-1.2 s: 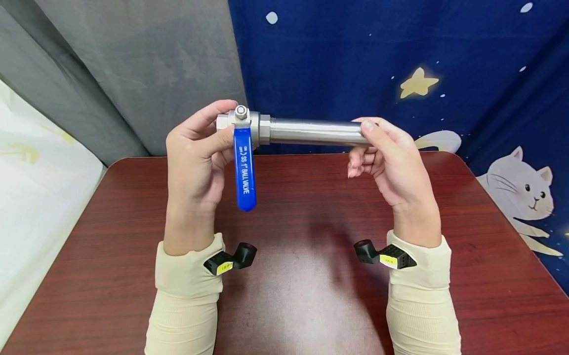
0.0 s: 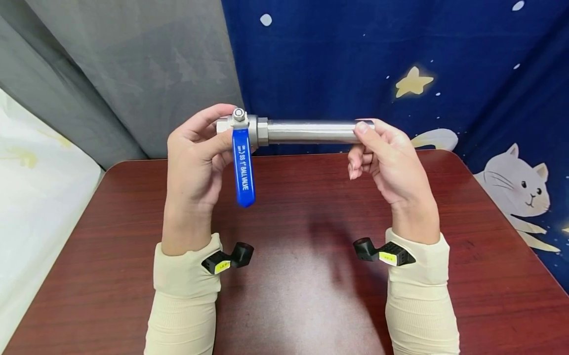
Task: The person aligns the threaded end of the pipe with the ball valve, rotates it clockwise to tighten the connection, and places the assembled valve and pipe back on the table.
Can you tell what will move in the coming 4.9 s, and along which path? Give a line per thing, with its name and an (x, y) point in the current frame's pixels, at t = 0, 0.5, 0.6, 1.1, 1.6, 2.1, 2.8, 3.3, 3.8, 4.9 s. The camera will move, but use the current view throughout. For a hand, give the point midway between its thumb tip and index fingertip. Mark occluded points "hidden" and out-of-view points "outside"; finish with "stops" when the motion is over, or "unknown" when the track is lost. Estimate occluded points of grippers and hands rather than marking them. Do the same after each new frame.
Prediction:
ball valve with blue handle: (242, 137) (242, 138) (243, 137) (244, 138) (244, 139) (245, 139) (247, 139) (251, 141) (253, 148) (259, 186)
stainless steel pipe: (320, 131) (319, 131) (320, 131) (319, 130) (320, 132) (319, 132) (318, 134) (313, 137) (310, 147) (301, 181)
left hand: (234, 117) (235, 118) (235, 118) (235, 120) (236, 121) (236, 121) (241, 121) (245, 126) (253, 141) (252, 181)
right hand: (351, 130) (350, 128) (350, 128) (349, 128) (349, 127) (347, 126) (344, 127) (330, 140) (324, 150) (312, 183)

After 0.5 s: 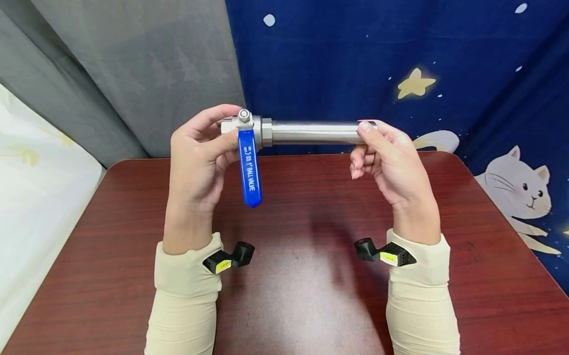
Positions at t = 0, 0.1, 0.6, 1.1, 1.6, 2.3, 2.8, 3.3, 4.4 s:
ball valve with blue handle: (246, 138) (247, 138) (247, 138) (248, 139) (249, 140) (250, 139) (254, 142) (255, 149) (260, 186)
stainless steel pipe: (323, 132) (323, 132) (323, 131) (323, 133) (322, 133) (321, 135) (316, 138) (312, 148) (302, 182)
left hand: (239, 118) (239, 119) (239, 120) (240, 121) (240, 121) (244, 121) (248, 126) (255, 142) (254, 182)
right hand: (354, 129) (354, 129) (353, 129) (352, 128) (350, 127) (347, 128) (333, 140) (327, 151) (314, 184)

